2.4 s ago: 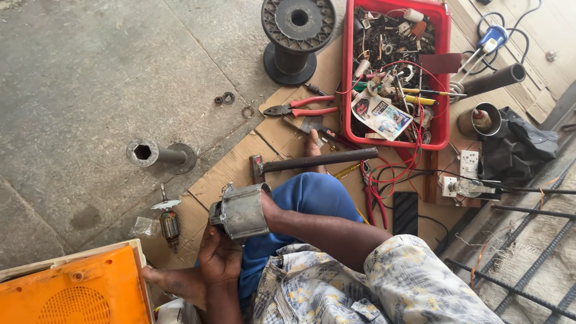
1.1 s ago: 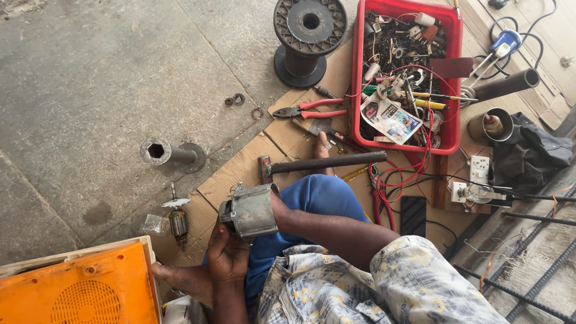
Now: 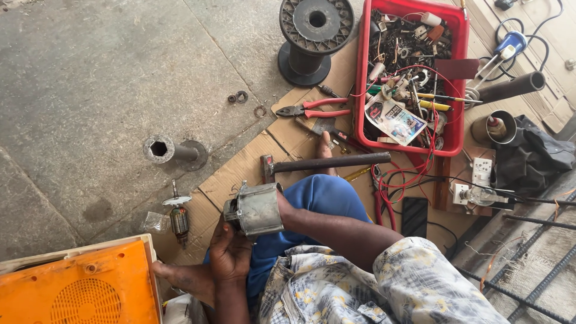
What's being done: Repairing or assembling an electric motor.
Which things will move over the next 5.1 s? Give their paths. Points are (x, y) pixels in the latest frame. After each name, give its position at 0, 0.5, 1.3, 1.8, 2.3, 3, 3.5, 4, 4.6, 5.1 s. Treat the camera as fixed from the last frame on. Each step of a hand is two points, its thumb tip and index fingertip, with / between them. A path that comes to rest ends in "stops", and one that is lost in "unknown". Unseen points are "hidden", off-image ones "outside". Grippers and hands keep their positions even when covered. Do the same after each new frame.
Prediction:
grey metal motor housing: (255, 210) (255, 210) (256, 210) (254, 210) (214, 194) (222, 200) (216, 191) (215, 191) (216, 194) (220, 197)
left hand: (226, 226)/(232, 210) (226, 226)/(230, 210) (227, 226)/(231, 209) (225, 227)/(228, 208) (190, 220)/(188, 204) (236, 211)/(209, 208) (225, 202)/(215, 197) (224, 199)/(215, 195) (225, 201)/(217, 198) (229, 204)/(221, 199)
right hand: (255, 190)/(243, 196) (257, 190)/(246, 196) (260, 189)/(247, 196) (257, 188)/(242, 196) (278, 154)/(273, 152) (246, 136)/(249, 130) (241, 128)/(242, 127) (235, 134)/(235, 134) (226, 195)/(226, 197) (229, 197)/(227, 193)

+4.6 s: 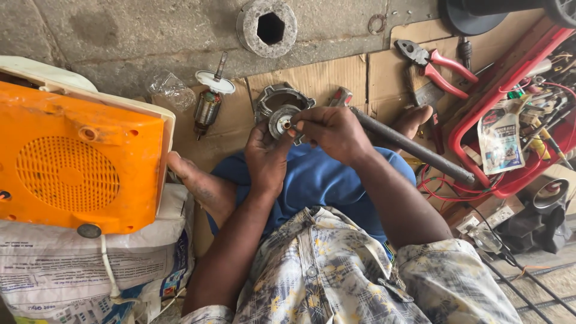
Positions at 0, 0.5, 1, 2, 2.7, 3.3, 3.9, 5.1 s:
grey metal motor housing: (284, 112) (286, 119) (283, 115) (277, 125) (329, 168) (329, 175) (339, 180) (359, 203)
left hand: (292, 130)/(281, 116) (294, 136)/(284, 120) (289, 131)/(280, 118) (282, 131)/(275, 122) (359, 239)/(335, 193) (345, 215)/(307, 156) (354, 212)/(328, 171) (368, 229)/(345, 180)
right hand: (299, 125)/(293, 123) (300, 130)/(298, 121) (341, 55)/(342, 46) (337, 64)/(336, 58) (338, 124)/(323, 118) (356, 143)/(354, 132) (363, 144)/(358, 137) (415, 160)/(360, 172)

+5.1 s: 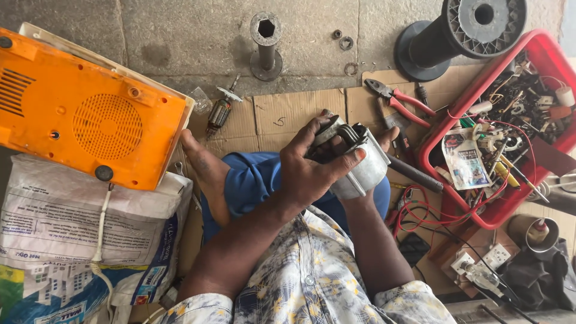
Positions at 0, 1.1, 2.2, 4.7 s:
grey metal motor housing: (351, 158) (354, 160) (330, 120) (288, 112)
green-handled screwdriver with yellow shaft: (502, 158) (502, 158) (502, 158) (561, 127)
left hand: (358, 154)/(338, 119) (361, 156)/(339, 119) (324, 121)/(307, 96) (295, 125)/(289, 118)
right hand: (399, 135)/(352, 141) (380, 134)/(356, 128) (356, 157)/(350, 143) outside

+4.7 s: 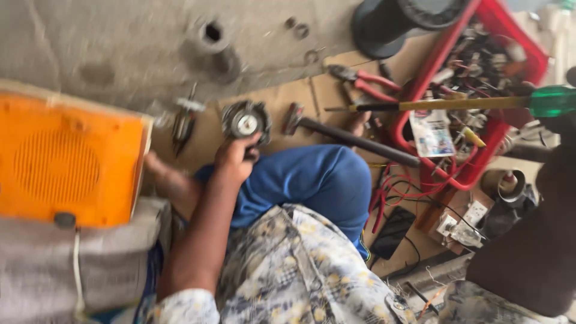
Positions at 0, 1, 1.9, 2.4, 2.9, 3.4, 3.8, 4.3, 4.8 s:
grey metal motor housing: (246, 122) (199, 124) (204, 126) (205, 122) (226, 108) (252, 109) (266, 105) (265, 107) (347, 80)
green-handled screwdriver with yellow shaft: (481, 103) (285, 98) (258, 136) (253, 128) (272, 124) (291, 137) (295, 126) (296, 124) (327, 110)
left hand: (255, 133)/(249, 128) (254, 132)/(248, 129) (258, 137)/(250, 134) (258, 136)/(251, 135) (257, 135)/(251, 129) (254, 137)/(251, 131) (253, 134)/(251, 129) (252, 142)/(248, 133) (245, 139)/(243, 127)
right hand: (527, 108)/(556, 89) (298, 107)/(318, 65) (265, 160)/(266, 126) (264, 162)/(262, 117) (278, 151)/(286, 117) (280, 146)/(299, 109) (287, 149)/(304, 121) (289, 142)/(303, 105) (306, 137)/(313, 108)

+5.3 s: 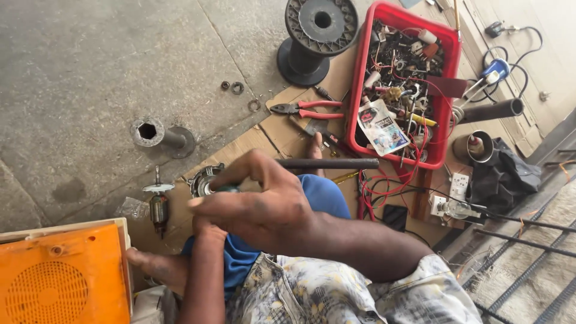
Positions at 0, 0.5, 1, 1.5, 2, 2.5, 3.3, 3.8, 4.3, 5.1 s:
grey metal motor housing: (209, 182) (221, 184) (211, 179) (206, 202) stops
green-handled screwdriver with yellow shaft: (225, 190) (192, 223) (218, 194) (218, 221) (214, 205) (225, 215) (216, 215) (196, 205) (197, 209) (198, 215)
left hand: (203, 229)/(198, 220) (207, 235)/(202, 226) (211, 238)/(205, 229) (209, 239)/(203, 231) (185, 298)/(175, 291) outside (70, 216)/(52, 207) unknown
right hand: (208, 224)/(194, 211) (201, 245)/(170, 239) (214, 219)/(187, 207) (224, 239)/(192, 237) (217, 226)/(178, 223) (216, 235)/(187, 232) (202, 246)/(180, 232) (184, 241)/(166, 229) (212, 221)/(184, 214) (191, 241)/(172, 228)

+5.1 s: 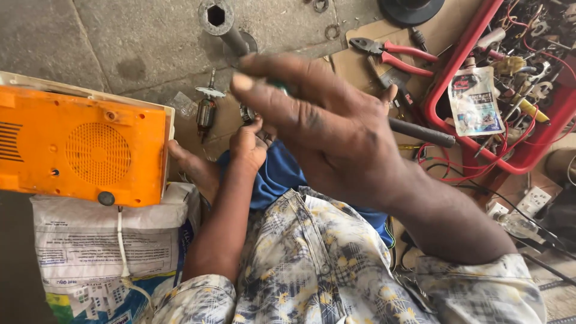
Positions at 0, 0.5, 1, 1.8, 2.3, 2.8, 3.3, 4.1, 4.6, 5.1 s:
grey metal motor housing: (256, 115) (264, 104) (267, 107) (268, 107) (267, 107) (267, 108) (267, 108) (264, 108) (269, 98) (261, 118)
green-handled screwdriver with yellow shaft: (277, 89) (252, 104) (247, 85) (246, 93) (246, 90) (243, 91) (233, 89) (210, 101) (242, 108) (256, 110)
left hand: (261, 122)/(260, 115) (248, 112)/(255, 108) (249, 114)/(253, 114) (262, 118)/(250, 105) (255, 113)/(250, 105) (257, 114)/(250, 108) (258, 115)/(250, 109) (255, 115)/(248, 114) (263, 108)/(257, 103) (297, 91)/(293, 84)
right hand: (256, 121)/(250, 85) (262, 120)/(238, 75) (263, 97)/(274, 43) (266, 99)/(260, 53) (263, 95)/(259, 50) (256, 98)/(253, 52) (253, 97)/(242, 44) (226, 109)/(203, 67) (241, 110)/(232, 79) (205, 135)/(197, 98)

